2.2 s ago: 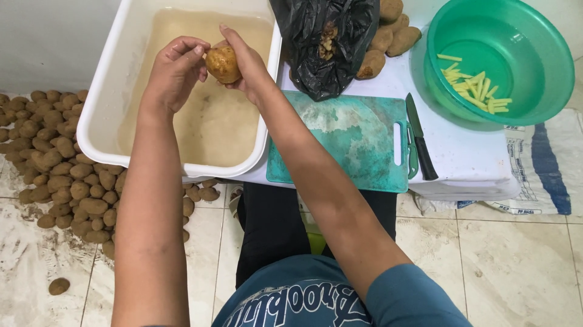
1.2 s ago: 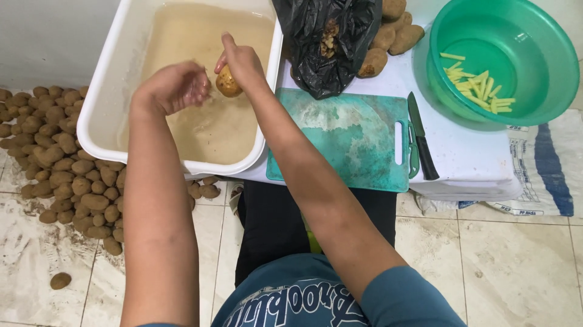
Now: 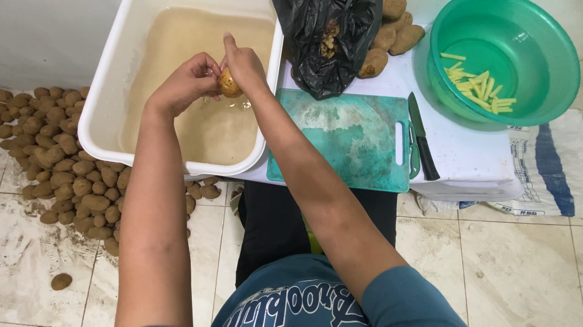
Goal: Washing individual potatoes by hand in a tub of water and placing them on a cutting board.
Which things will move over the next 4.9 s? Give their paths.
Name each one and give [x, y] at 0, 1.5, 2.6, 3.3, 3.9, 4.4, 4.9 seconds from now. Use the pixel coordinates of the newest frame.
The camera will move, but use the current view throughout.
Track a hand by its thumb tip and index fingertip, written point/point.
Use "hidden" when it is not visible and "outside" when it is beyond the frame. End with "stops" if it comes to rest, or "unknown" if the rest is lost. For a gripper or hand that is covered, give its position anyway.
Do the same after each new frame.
wet yellow-brown potato: [230, 82] [231, 83] [231, 84] [230, 84] [226, 91] [225, 95] [217, 66]
left hand: [217, 85]/[217, 75] [217, 84]/[216, 77] [220, 87]/[216, 79] [220, 86]/[216, 79] [172, 112]/[175, 114] [176, 74]/[184, 72] [207, 51]/[213, 66]
right hand: [227, 34]/[219, 73] [227, 31]/[222, 72] [225, 32]/[222, 70] [227, 32]/[229, 57] [218, 41]/[227, 66] [221, 63]/[227, 80] [221, 33]/[222, 50]

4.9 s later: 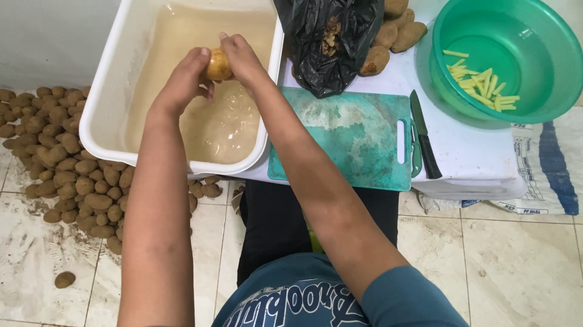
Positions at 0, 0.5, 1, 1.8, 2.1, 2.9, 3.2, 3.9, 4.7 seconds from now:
wet yellow-brown potato: [218, 64] [208, 56] [225, 69] [225, 69] [226, 67] [226, 66] [224, 64] [225, 65] [222, 70]
left hand: [207, 50]/[213, 65] [180, 34]/[196, 49] [193, 105]/[189, 119] [213, 79]/[218, 58] [224, 77]/[221, 55] [215, 75]/[219, 54] [214, 74]/[216, 54] [212, 73]/[213, 57] [211, 75]/[206, 63]
right hand: [222, 32]/[222, 49] [204, 44]/[207, 39] [225, 38]/[225, 53] [232, 34]/[225, 54] [235, 33]/[226, 53] [235, 26]/[225, 52] [232, 21]/[226, 51] [234, 18]/[227, 51] [221, 22]/[218, 54]

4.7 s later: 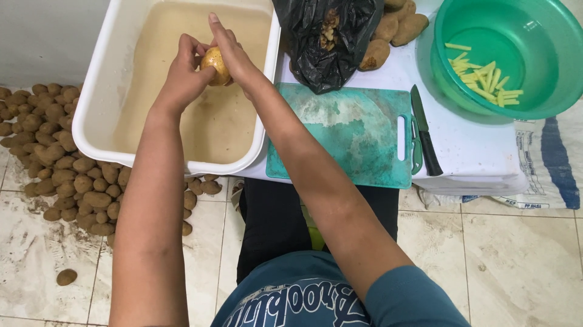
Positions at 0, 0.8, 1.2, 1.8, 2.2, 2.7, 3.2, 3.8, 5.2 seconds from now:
wet yellow-brown potato: [217, 66] [218, 72] [218, 73] [217, 72] [216, 72] [222, 84] [218, 83] [220, 67] [222, 68]
left hand: [206, 71]/[200, 59] [203, 65]/[198, 63] [205, 65]/[199, 63] [202, 66]/[198, 63] [202, 65]/[197, 62] [198, 108]/[185, 114] [175, 64]/[178, 65] [223, 64]/[216, 55] [209, 74]/[218, 56]
right hand: [214, 16]/[212, 49] [208, 18]/[211, 55] [208, 18]/[209, 57] [209, 16]/[213, 55] [208, 17]/[210, 56] [208, 41]/[218, 56] [211, 30]/[212, 67] [225, 17]/[218, 49] [222, 16]/[215, 39]

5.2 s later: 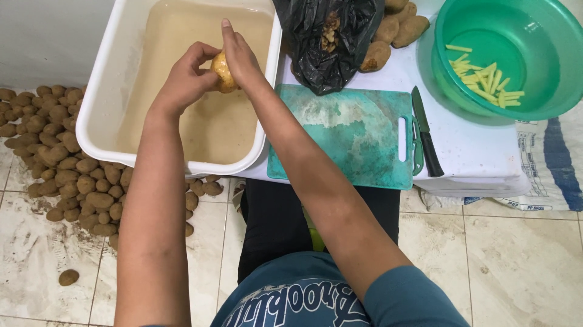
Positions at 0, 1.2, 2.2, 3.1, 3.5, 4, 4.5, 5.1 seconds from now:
wet yellow-brown potato: [225, 71] [224, 71] [222, 66] [212, 84] [208, 63] [195, 61] stops
left hand: [213, 77]/[221, 60] [210, 76]/[220, 58] [186, 65]/[187, 67] [175, 32]/[183, 53] [201, 46]/[213, 50] [177, 34]/[182, 60] [180, 37]/[179, 59] [178, 35]/[184, 56]
right hand: [225, 20]/[218, 42] [225, 19]/[219, 47] [234, 15]/[227, 48] [210, 42]/[215, 64] [214, 34]/[209, 50] [187, 46]/[195, 52] [190, 54]/[197, 51] [199, 58]/[195, 50]

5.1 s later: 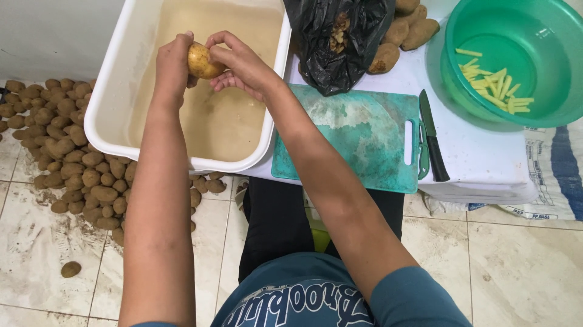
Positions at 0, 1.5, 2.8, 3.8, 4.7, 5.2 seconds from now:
wet yellow-brown potato: [205, 60] [228, 107] [222, 45] [204, 43] [206, 48] [215, 66]
left hand: [191, 34]/[195, 54] [190, 74]/[182, 76] [235, 58]/[220, 23] [210, 62]/[204, 21] [198, 36]/[208, 41] [204, 42]/[205, 68]
right hand: [211, 57]/[207, 49] [227, 124]/[231, 90] [239, 21]/[234, 58] [219, 24]/[204, 37] [222, 27]/[216, 44] [212, 33]/[213, 54]

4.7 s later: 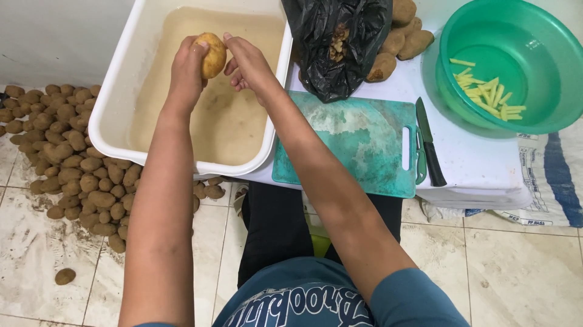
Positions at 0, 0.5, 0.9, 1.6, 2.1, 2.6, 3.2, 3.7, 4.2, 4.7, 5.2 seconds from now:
wet yellow-brown potato: [210, 55] [219, 73] [217, 68] [217, 72] [234, 116] [220, 98] [226, 110] [220, 89] [215, 64] [209, 62] [213, 69]
left hand: [204, 44]/[212, 48] [209, 49]/[209, 74] [200, 45]/[207, 72] [195, 49]/[199, 68] [187, 110]/[191, 118] [185, 35]/[191, 73] [208, 100]/[206, 115] [194, 52]/[195, 56] [203, 42]/[206, 60] [208, 45]/[206, 55] [203, 55]/[204, 55]
right hand: [227, 35]/[220, 51] [217, 40]/[217, 61] [211, 42]/[217, 60] [205, 56]/[223, 65] [225, 124]/[231, 104] [201, 102]/[216, 85] [226, 131]/[228, 105] [209, 101]/[220, 78] [203, 73]/[204, 55] [203, 74]/[222, 67] [203, 83]/[222, 63]

